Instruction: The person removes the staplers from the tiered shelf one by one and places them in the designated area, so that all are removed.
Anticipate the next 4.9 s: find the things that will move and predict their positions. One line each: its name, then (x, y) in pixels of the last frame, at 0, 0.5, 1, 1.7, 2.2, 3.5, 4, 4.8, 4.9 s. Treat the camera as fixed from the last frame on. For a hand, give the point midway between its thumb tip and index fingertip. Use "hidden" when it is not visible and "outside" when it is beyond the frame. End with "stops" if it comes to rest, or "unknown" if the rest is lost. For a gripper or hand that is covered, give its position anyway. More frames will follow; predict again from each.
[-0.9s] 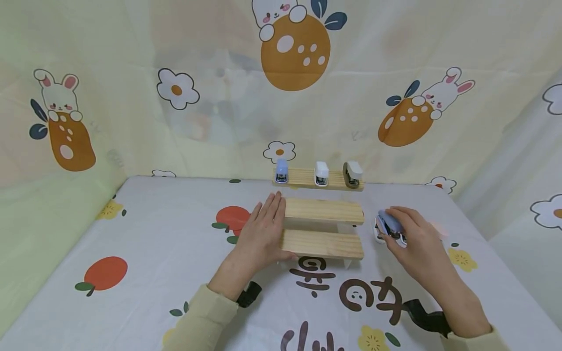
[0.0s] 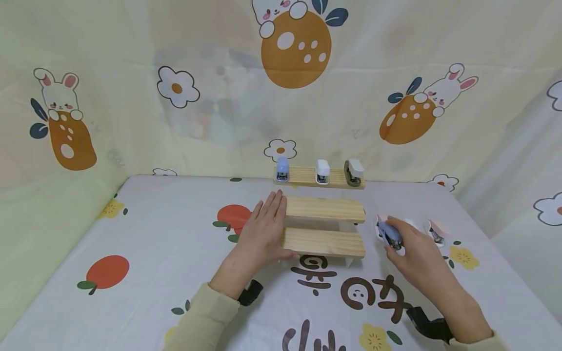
blue mini stapler: (390, 234) (390, 242) (389, 250) (386, 253) (386, 255) stops
right hand: (391, 232) (388, 238) (386, 245) (385, 251) (384, 252) (386, 251) (387, 228) (381, 195) (380, 190)

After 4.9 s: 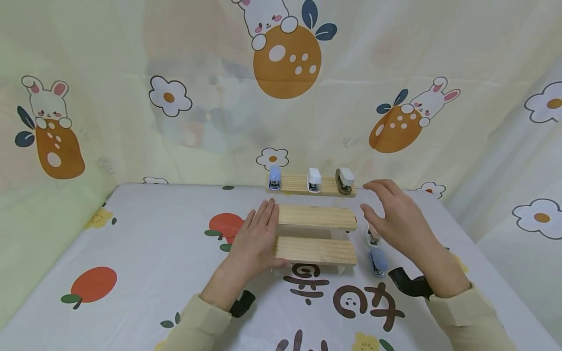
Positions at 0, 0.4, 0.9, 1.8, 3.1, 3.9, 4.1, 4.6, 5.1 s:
grey-green mini stapler: (345, 180) (345, 180) (345, 180) (344, 180) (344, 181) (352, 183) (356, 185) (366, 189) (372, 197)
right hand: (370, 197) (365, 189) (355, 181) (343, 180) (346, 182) (353, 183) (356, 184) (366, 188) (373, 196)

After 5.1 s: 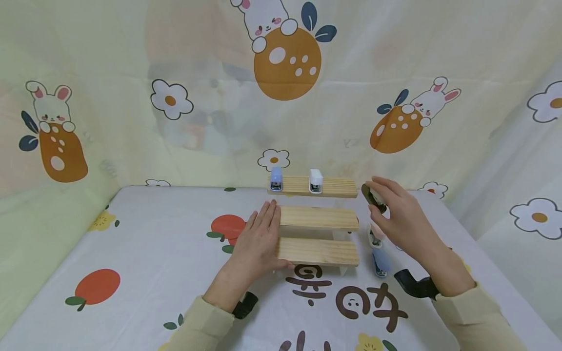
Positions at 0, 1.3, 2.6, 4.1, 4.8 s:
grey-green mini stapler: (373, 197) (392, 229) (409, 247) (407, 258) (408, 262)
right hand: (374, 196) (391, 226) (404, 244) (405, 260) (405, 260)

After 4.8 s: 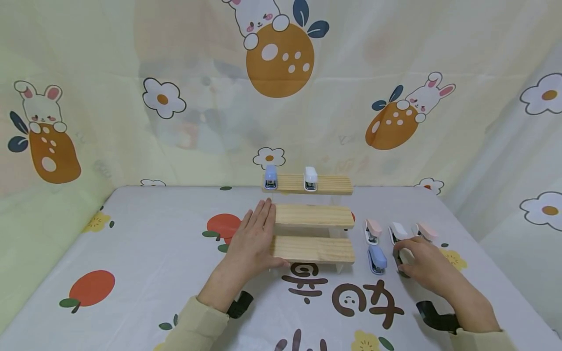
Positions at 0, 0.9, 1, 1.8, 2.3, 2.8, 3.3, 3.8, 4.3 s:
right hand: (401, 257) (391, 220) (387, 216) (362, 192) (347, 187) (329, 182) (314, 179) stops

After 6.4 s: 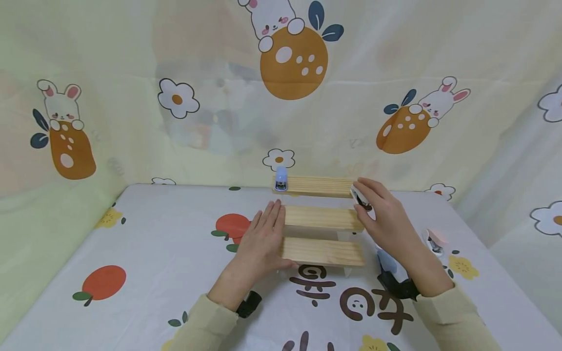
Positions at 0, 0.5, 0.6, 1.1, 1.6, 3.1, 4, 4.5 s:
white mini stapler: (361, 198) (369, 203) (370, 204) (384, 211) (403, 227) (444, 248) (447, 262) (447, 266)
right hand: (362, 193) (369, 200) (371, 200) (383, 206) (399, 224) (438, 245) (440, 259) (441, 261)

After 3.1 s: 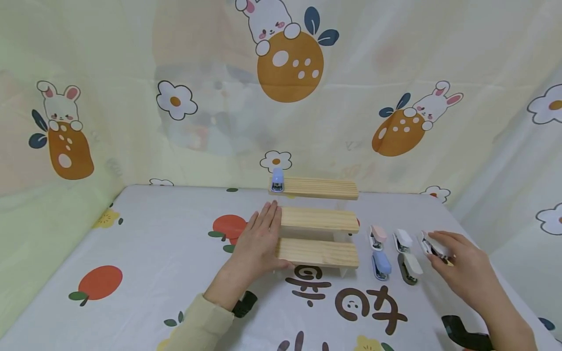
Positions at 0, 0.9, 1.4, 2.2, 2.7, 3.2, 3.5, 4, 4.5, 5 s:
white mini stapler: (436, 249) (440, 262) (440, 266) (440, 268) stops
right hand: (432, 246) (435, 260) (435, 262) (439, 263) (438, 259) (424, 239) (406, 229) (383, 215) (364, 204) (343, 194)

